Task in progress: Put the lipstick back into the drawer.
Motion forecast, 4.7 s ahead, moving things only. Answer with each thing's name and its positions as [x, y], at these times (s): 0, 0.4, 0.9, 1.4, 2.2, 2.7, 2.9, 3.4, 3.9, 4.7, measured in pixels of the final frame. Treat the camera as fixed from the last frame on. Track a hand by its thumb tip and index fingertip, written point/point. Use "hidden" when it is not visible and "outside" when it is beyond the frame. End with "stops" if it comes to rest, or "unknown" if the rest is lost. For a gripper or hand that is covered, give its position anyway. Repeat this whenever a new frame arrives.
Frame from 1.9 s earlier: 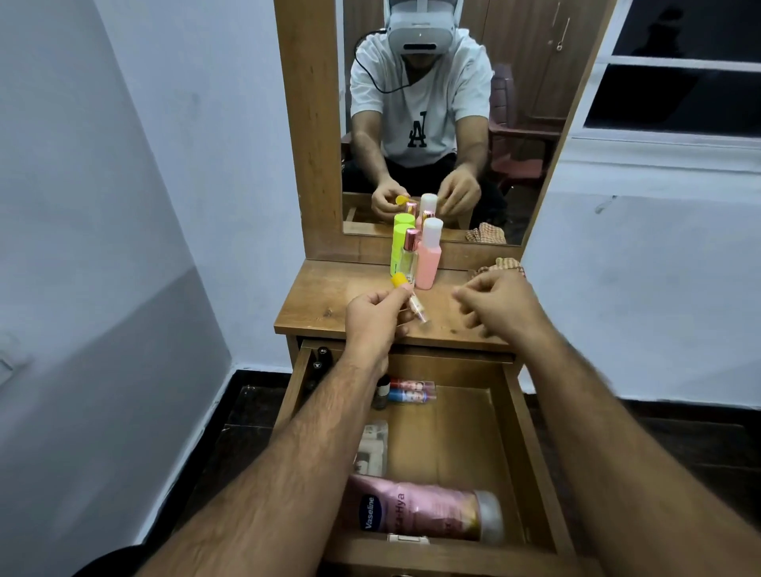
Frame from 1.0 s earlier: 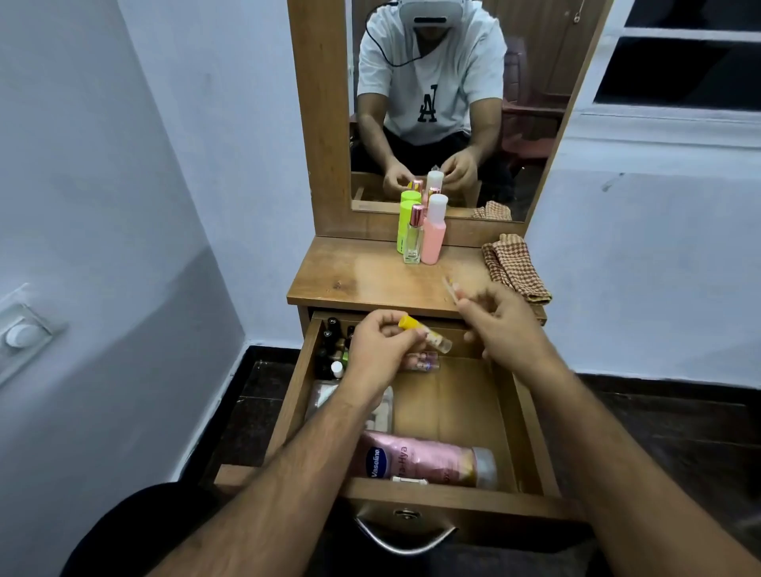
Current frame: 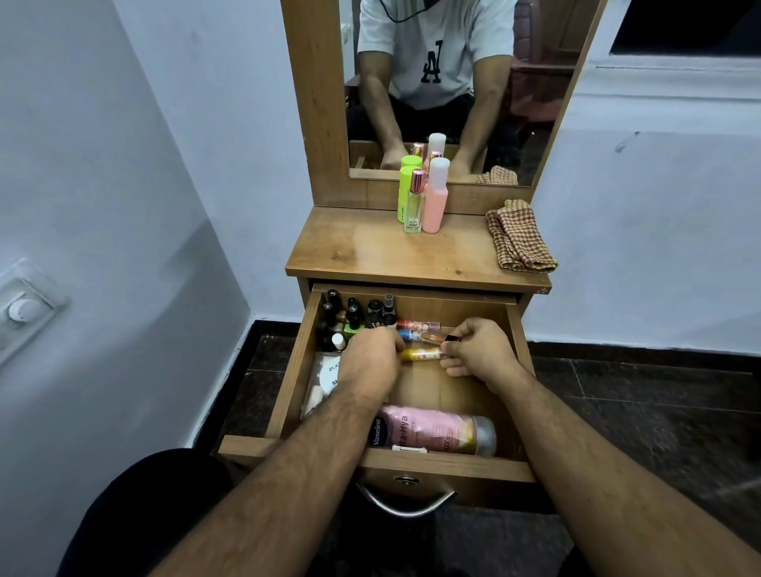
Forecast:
black and peach lip balm tube: [451, 338] [450, 335] [453, 330] [455, 339] [432, 359] [428, 356] [425, 356] [423, 355] stops
left hand: [396, 349]/[405, 341] [408, 364]/[415, 359] [402, 363]/[415, 358] [398, 357]/[410, 350] [399, 352]/[409, 342] [397, 353]/[409, 342] [398, 351]/[408, 343] [391, 349]/[400, 341] [383, 352]/[393, 348] [383, 353]/[393, 349]
right hand: [441, 347]/[448, 341] [442, 343]/[449, 338] [446, 336]/[451, 336] [441, 349]/[449, 342] [442, 359]/[450, 350] [433, 359]/[445, 347] [426, 359]/[439, 348] [424, 359]/[442, 354] [427, 361]/[440, 356] [423, 362]/[436, 359]

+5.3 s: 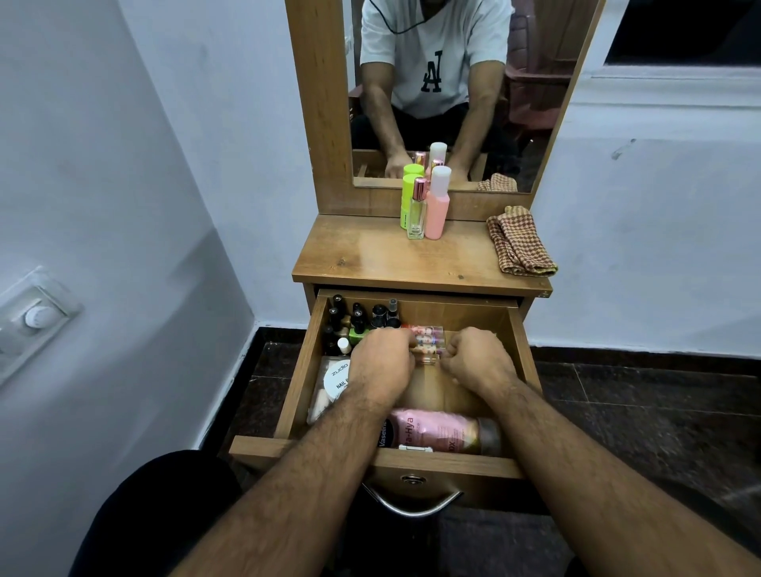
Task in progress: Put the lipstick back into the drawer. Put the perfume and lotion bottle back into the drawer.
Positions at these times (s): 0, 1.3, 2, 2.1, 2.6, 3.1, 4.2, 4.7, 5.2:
lime green bottle: [409, 195] [409, 195] [396, 202] [391, 206] [413, 280] [470, 333] [472, 323] stops
left hand: [407, 344]/[414, 334] [392, 206]/[401, 168] [403, 204]/[393, 184] [397, 203]/[387, 183] [413, 267]/[393, 239] [448, 337]/[471, 321] [455, 339]/[462, 314] [415, 278]/[417, 261] [426, 217]/[408, 191]
right hand: [438, 361]/[444, 361] [444, 228]/[452, 203] [444, 234]/[454, 200] [446, 232]/[458, 202] [409, 297]/[417, 270] [470, 341]/[478, 324] [491, 329]/[481, 324] [484, 284]/[483, 288] [432, 218]/[445, 201]

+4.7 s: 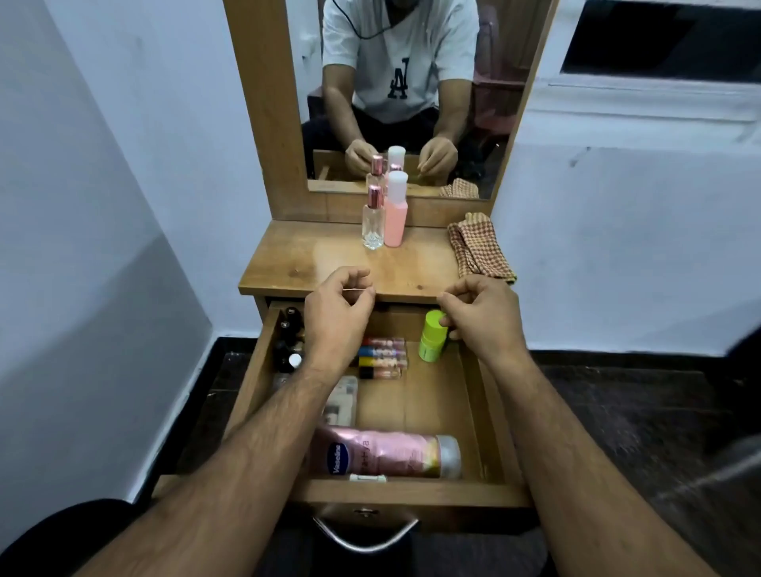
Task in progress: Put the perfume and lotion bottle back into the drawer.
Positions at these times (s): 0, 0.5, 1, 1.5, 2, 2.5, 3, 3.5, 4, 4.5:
slim clear perfume bottle: [372, 219] [374, 218] [382, 233] [396, 372] [396, 398] [423, 399] [423, 402] [427, 401] [433, 403] [436, 403]
pink lotion bottle with white cap: [395, 211] [396, 210] [400, 214] [424, 365] [425, 392] [441, 400] [442, 411] [444, 405] [451, 404] [457, 406]
left hand: [371, 290]/[372, 272] [384, 224]/[366, 196] [389, 238]/[386, 223] [403, 376]/[395, 368] [402, 398]/[393, 392] [427, 394]/[421, 392] [425, 395]/[414, 397] [430, 400]/[421, 397] [434, 400]/[426, 397] [436, 408]/[431, 400]
right hand: [442, 295]/[442, 299] [390, 225]/[404, 207] [396, 223]/[403, 216] [427, 369]/[432, 367] [430, 389]/[437, 385] [446, 393]/[446, 387] [448, 391]/[448, 387] [452, 396]/[448, 386] [459, 387]/[453, 377] [462, 370]/[449, 362]

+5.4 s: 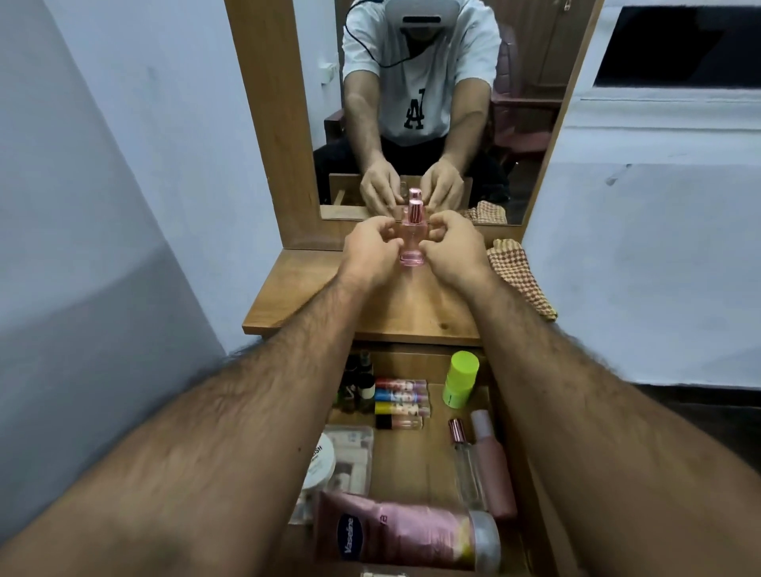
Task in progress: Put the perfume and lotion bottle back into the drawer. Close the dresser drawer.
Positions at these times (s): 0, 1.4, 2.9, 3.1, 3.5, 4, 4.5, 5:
pink glass perfume bottle: [413, 234] [429, 458] [438, 471] [437, 471] [436, 479] stops
left hand: [398, 242]/[400, 225] [412, 440]/[412, 451] [432, 470]/[425, 466] [431, 466]/[423, 461] [425, 426]/[421, 408] [379, 513]/[349, 431] outside/[322, 508] outside/[321, 510]
right hand: [423, 244]/[426, 221] [436, 445]/[442, 441] [479, 426]/[480, 418] [477, 425]/[479, 417] [429, 435]/[431, 412] [413, 507]/[446, 434] outside/[466, 504] outside/[468, 536]

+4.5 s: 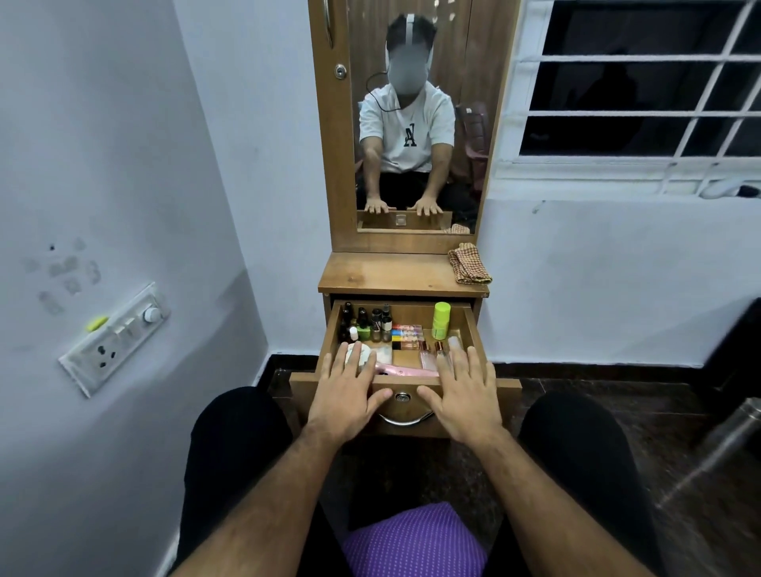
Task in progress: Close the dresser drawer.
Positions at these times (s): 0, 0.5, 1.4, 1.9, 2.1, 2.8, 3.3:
wooden drawer with metal handle: [403, 356] [401, 354] [400, 335] [399, 333] [400, 331] [402, 324] [401, 323]
left hand: [391, 384]/[374, 350] [393, 392]/[373, 350] [392, 368]/[368, 332] [386, 365]/[365, 330] [388, 355]/[366, 322] [389, 330]/[367, 302] [390, 329]/[368, 300]
right hand: [420, 379]/[439, 347] [413, 401]/[439, 353] [421, 356]/[433, 322] [412, 368]/[445, 325] [408, 361]/[441, 323] [407, 340]/[435, 306] [406, 339]/[434, 305]

